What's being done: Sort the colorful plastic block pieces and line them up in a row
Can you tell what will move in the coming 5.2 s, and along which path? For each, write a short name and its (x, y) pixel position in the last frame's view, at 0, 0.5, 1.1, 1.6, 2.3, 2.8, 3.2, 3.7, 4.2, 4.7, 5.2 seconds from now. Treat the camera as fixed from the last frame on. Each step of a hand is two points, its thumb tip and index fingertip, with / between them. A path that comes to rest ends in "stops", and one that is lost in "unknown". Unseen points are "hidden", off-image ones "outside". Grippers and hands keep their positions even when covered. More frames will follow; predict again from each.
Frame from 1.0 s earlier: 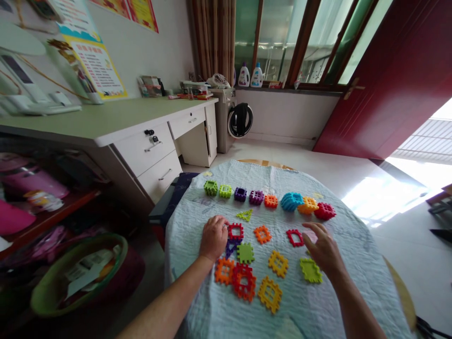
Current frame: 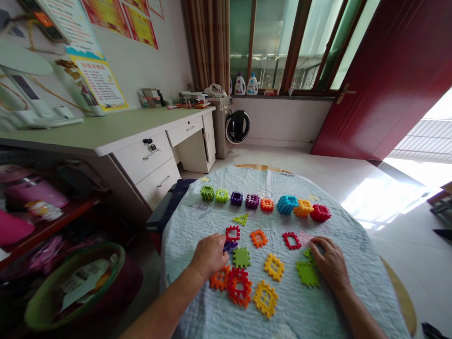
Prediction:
purple triangle block piece: (230, 246) (215, 231) (219, 239) (232, 219) (238, 194) stops
red square frame piece: (233, 234) (219, 229) (223, 227) stops
lime green triangle piece: (242, 219) (242, 219) (242, 219) (242, 219) (242, 219) (242, 219) (245, 222) (244, 233) stops
lime green solid square piece: (307, 274) (307, 274) (307, 274) (307, 274) (307, 274) (307, 274) (307, 274) (307, 274) (307, 274) (302, 273) (272, 242)
left hand: (221, 252)/(224, 249) (213, 239)/(214, 226) (212, 244)/(222, 228) (227, 228)/(228, 220) (236, 198)/(237, 195) (228, 229)/(233, 224) (240, 227)/(246, 222) (226, 226)/(227, 222) (217, 226)/(220, 226) stops
right hand: (310, 243)/(310, 243) (311, 244)/(310, 243) (311, 245)/(310, 243) (311, 245)/(310, 243) (312, 244)/(310, 243) (312, 244)/(310, 243) (312, 244)/(310, 243) (319, 244)/(312, 244) (312, 261)/(306, 253) (311, 288)/(292, 266) (273, 245)/(272, 235)

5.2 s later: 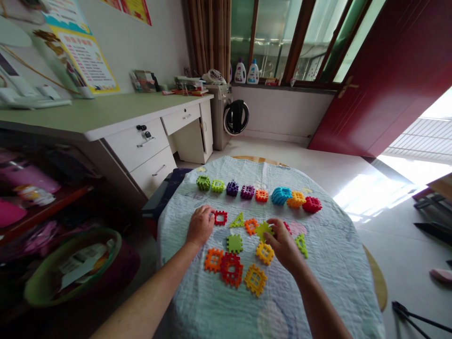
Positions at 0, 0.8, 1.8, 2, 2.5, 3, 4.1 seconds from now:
lime green solid square piece: (264, 231) (250, 227) (249, 226) (238, 213) (220, 184) stops
left hand: (212, 216)/(216, 214) (243, 234)/(254, 220) (247, 234)/(251, 223) (233, 218)/(238, 208) (214, 187)/(219, 183) (215, 186)/(220, 182) (235, 255)/(238, 243)
right hand: (265, 233)/(265, 224) (277, 222)/(273, 218) stops

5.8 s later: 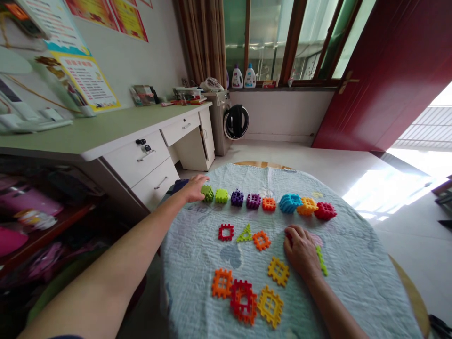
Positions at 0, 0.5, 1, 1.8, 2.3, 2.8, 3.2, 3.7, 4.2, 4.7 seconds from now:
lime green triangle piece: (245, 234) (245, 234) (245, 231) (252, 244) (255, 249) stops
lime green triangle piece: (321, 260) (321, 260) (321, 260) (321, 260) (321, 260) (321, 260) (317, 253) (298, 248) (255, 243) (255, 248)
left hand: (202, 196)/(210, 182) (226, 242)/(230, 229) (243, 240)/(242, 240) (248, 246)/(249, 240) (230, 237)/(231, 233) (216, 231)/(216, 227) stops
right hand: (287, 237)/(284, 233) (287, 236)/(284, 234) (290, 237)/(284, 235) (289, 237)/(284, 234) (289, 239)/(283, 238) (318, 239)/(314, 233) (312, 255)/(314, 248) (300, 256)/(292, 241) (260, 254)/(251, 237) (254, 260)/(253, 235)

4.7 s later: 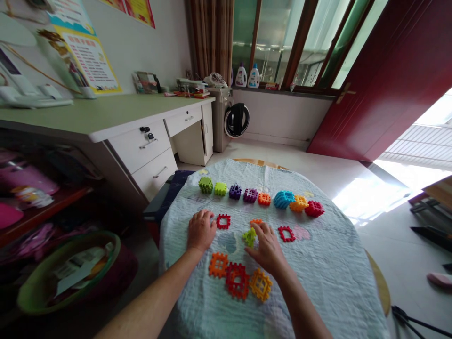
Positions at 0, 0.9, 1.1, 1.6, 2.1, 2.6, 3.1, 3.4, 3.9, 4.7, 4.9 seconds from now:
lime green triangle piece: (249, 239) (250, 240) (251, 241) (250, 244) (234, 237) (235, 237) (236, 237) (236, 236) (241, 237) (223, 191) (224, 186)
lime green triangle piece: (250, 235) (252, 237) (252, 239) (251, 241) (235, 235) (236, 236) (237, 236) (237, 235) (242, 236) (223, 189) (224, 184)
left hand: (212, 222)/(214, 218) (212, 221)/(214, 218) (211, 221)/(214, 218) (211, 221)/(214, 218) (222, 224)/(219, 221) (232, 249)/(226, 238) (231, 246)/(227, 239) (234, 243)/(234, 229) (234, 242)/(238, 236) (219, 199)/(223, 192) (220, 190)/(222, 183)
right hand: (248, 247)/(249, 225) (248, 251)/(253, 230) (257, 246)/(252, 228) (262, 240)/(256, 240) (246, 239)/(243, 239) (256, 255)/(254, 249) (271, 236)/(273, 246) (277, 235)/(275, 240) (313, 232)/(309, 239) (304, 241)/(306, 235) (304, 241)/(306, 235)

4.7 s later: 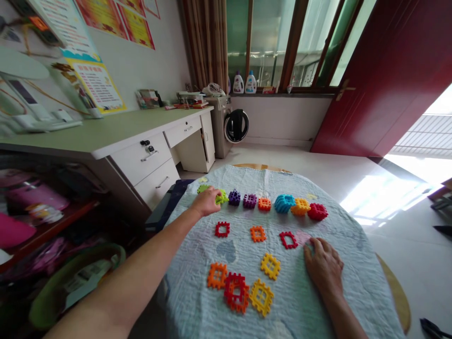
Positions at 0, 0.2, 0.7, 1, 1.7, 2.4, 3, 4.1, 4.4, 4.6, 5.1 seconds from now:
red square piece with round hole: (236, 291) (236, 291) (236, 291) (236, 291) (236, 291) (236, 291) (236, 291) (268, 248) (291, 243) (296, 254) (301, 248)
left hand: (218, 206)/(221, 199) (219, 197)/(220, 190) (223, 195)/(220, 191) (222, 193)/(221, 186) (215, 222)/(217, 220) (215, 225)/(217, 221) (216, 225)/(218, 221) (216, 225)/(218, 222) (215, 224)/(218, 222) stops
right hand: (308, 247)/(310, 241) (308, 247)/(310, 240) (308, 247)/(310, 241) (308, 248)/(310, 241) (315, 253)/(310, 241) (313, 252)/(310, 243) (239, 313)/(235, 279) (273, 245)/(274, 242) (297, 242)/(295, 238) (298, 247)/(302, 240) (294, 248)/(302, 239)

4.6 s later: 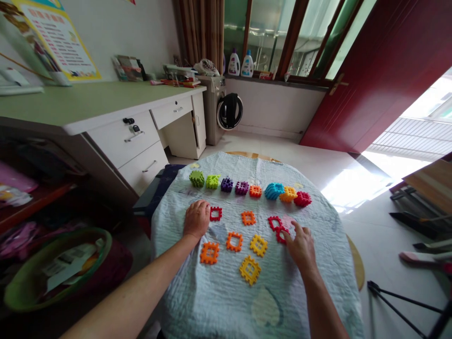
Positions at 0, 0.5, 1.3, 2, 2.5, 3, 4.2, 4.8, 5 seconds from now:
red square frame piece: (215, 214) (215, 214) (215, 214) (215, 214) (215, 214) (218, 205) (234, 218) stops
red square frame piece: (275, 223) (275, 223) (274, 221) (232, 216) (227, 220) stops
red square piece with round hole: (282, 235) (287, 230) (275, 219) (232, 214) (227, 219) stops
right hand: (284, 229)/(288, 224) (280, 230)/(287, 222) (271, 222)/(278, 222) (235, 221)/(231, 211) (225, 221)/(225, 208) (221, 203)/(220, 208) (233, 225)/(236, 216) (230, 225)/(233, 212) (230, 224)/(233, 216)

